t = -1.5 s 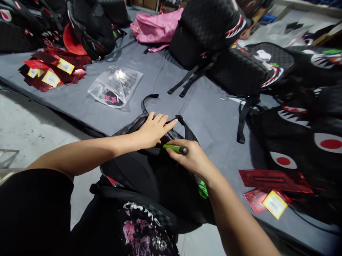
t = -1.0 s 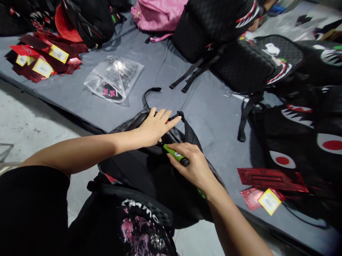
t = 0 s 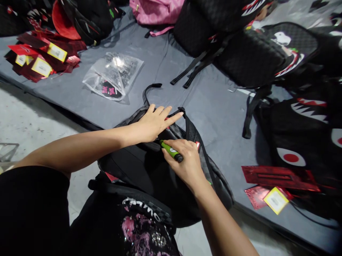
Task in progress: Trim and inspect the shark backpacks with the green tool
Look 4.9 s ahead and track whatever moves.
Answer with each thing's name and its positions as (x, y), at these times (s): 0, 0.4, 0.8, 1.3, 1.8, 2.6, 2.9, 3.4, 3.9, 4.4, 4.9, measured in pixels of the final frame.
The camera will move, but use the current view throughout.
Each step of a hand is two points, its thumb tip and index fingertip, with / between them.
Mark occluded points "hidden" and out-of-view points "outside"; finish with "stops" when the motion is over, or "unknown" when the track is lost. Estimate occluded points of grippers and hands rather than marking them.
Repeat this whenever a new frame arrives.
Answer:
green pen-shaped tool: (171, 151) (167, 150) (165, 149) (165, 150) (163, 149) (151, 146) (155, 146) (170, 151) (167, 150) (164, 148) (164, 150)
black checkered shark backpack: (163, 169) (160, 167) (159, 167) (156, 167) (154, 166) (167, 153) (171, 155) (162, 170) (163, 171) (165, 172) (169, 176)
left hand: (158, 132)/(181, 113) (160, 131)/(181, 114) (159, 131)/(181, 114) (160, 129)/(181, 114) (160, 127)/(179, 114) (154, 122)/(170, 114) (154, 122)/(172, 114) (156, 131)/(178, 113) (157, 131)/(177, 113) (157, 133)/(178, 112) (140, 139)/(160, 105)
right hand: (164, 149)/(162, 144) (160, 147)/(159, 143) (157, 146)/(158, 143) (158, 146)/(158, 145) (158, 145)/(159, 144) (150, 146)/(153, 144) (151, 145)/(156, 144) (164, 145)/(163, 144) (160, 145)/(159, 142) stops

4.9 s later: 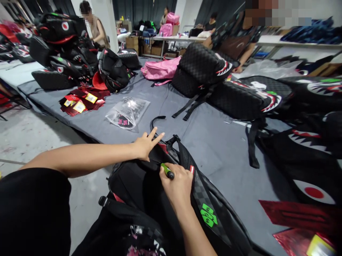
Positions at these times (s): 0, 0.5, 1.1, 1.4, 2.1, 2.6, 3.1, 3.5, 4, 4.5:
green pen-shaped tool: (167, 171) (167, 172) (159, 168) (158, 167) (155, 163) stops
black checkered shark backpack: (174, 199) (175, 204) (171, 197) (169, 191) (165, 188) (164, 188) (164, 188) stops
left hand: (147, 161)/(163, 133) (145, 157)/(163, 135) (141, 152)/(164, 136) (141, 151)/(164, 136) stops
right hand: (163, 167)/(163, 167) (163, 167)/(162, 167) (152, 165)/(152, 162) (152, 163)/(152, 160) (150, 161)/(148, 157) (152, 162)/(150, 159) (150, 161)/(147, 157) stops

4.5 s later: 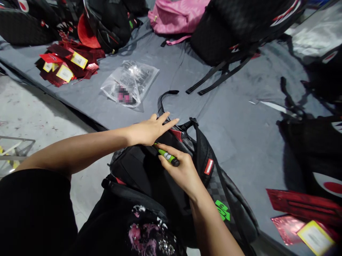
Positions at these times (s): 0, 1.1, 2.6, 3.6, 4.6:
green pen-shaped tool: (168, 156) (170, 159) (168, 154) (175, 159) (200, 192)
black checkered shark backpack: (179, 186) (178, 188) (166, 174) (170, 175) (170, 175)
clear plastic bag of labels: (129, 84) (129, 84) (129, 84) (137, 91) (137, 94)
left hand: (150, 136)/(178, 120) (150, 135)/(178, 120) (154, 139)/(178, 120) (136, 113)/(145, 103) (171, 168)/(190, 173)
right hand: (162, 156)/(155, 146) (162, 154)/(159, 146) (161, 152)/(159, 147) (171, 159)/(166, 149) (211, 159)/(185, 157)

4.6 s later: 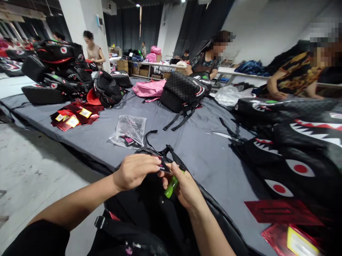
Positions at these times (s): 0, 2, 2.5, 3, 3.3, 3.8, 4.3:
green pen-shaped tool: (172, 186) hidden hidden (197, 186) (227, 200) (280, 241) (297, 195)
black checkered shark backpack: (166, 206) hidden hidden (153, 192) (162, 201) (184, 199) (223, 155)

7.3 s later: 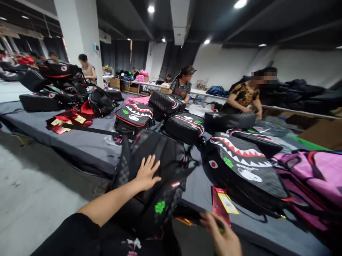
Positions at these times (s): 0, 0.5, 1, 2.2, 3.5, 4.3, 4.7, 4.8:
green pen-shaped tool: (219, 225) (170, 174) (182, 184) (176, 178) (171, 177) (173, 174) stops
black checkered shark backpack: (152, 178) (156, 176) (150, 174) (141, 164) stops
left hand: (160, 174)/(160, 159) (154, 161)/(152, 146) (132, 157)/(125, 145) (164, 165)/(159, 163) stops
right hand: (205, 212)/(202, 212) (169, 180)/(167, 171) (176, 181)/(177, 176) (174, 174)/(173, 174) (167, 173)/(168, 174) (171, 169)/(170, 174) stops

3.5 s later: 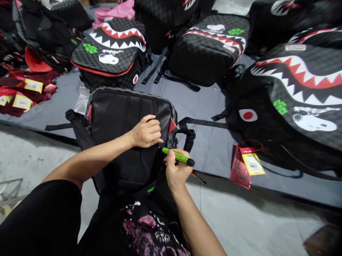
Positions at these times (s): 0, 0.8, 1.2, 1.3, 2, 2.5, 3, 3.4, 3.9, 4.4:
green pen-shaped tool: (176, 156) (179, 153) (180, 152) (180, 153) (180, 152) (180, 151) (182, 151) (182, 152) (193, 166) (231, 168)
black checkered shark backpack: (130, 142) (129, 143) (130, 143) (130, 143) (130, 143) (130, 143) (129, 143) (129, 145) (130, 154) (144, 177)
left hand: (163, 142)/(157, 137) (162, 142)/(156, 137) (162, 141)/(156, 137) (162, 141)/(156, 137) (162, 141)/(156, 137) (162, 141)/(155, 137) (162, 141)/(156, 137) (163, 140)/(156, 137) (165, 150)/(150, 138) (167, 150)/(150, 145)
right hand: (169, 151)/(171, 151) (177, 146)/(175, 150) (175, 146)/(173, 150) (175, 146)/(173, 150) (176, 145)/(174, 149) (176, 145)/(173, 149) (175, 144)/(173, 148) (175, 145)/(173, 150) (180, 157)/(182, 148) (206, 167)/(210, 137)

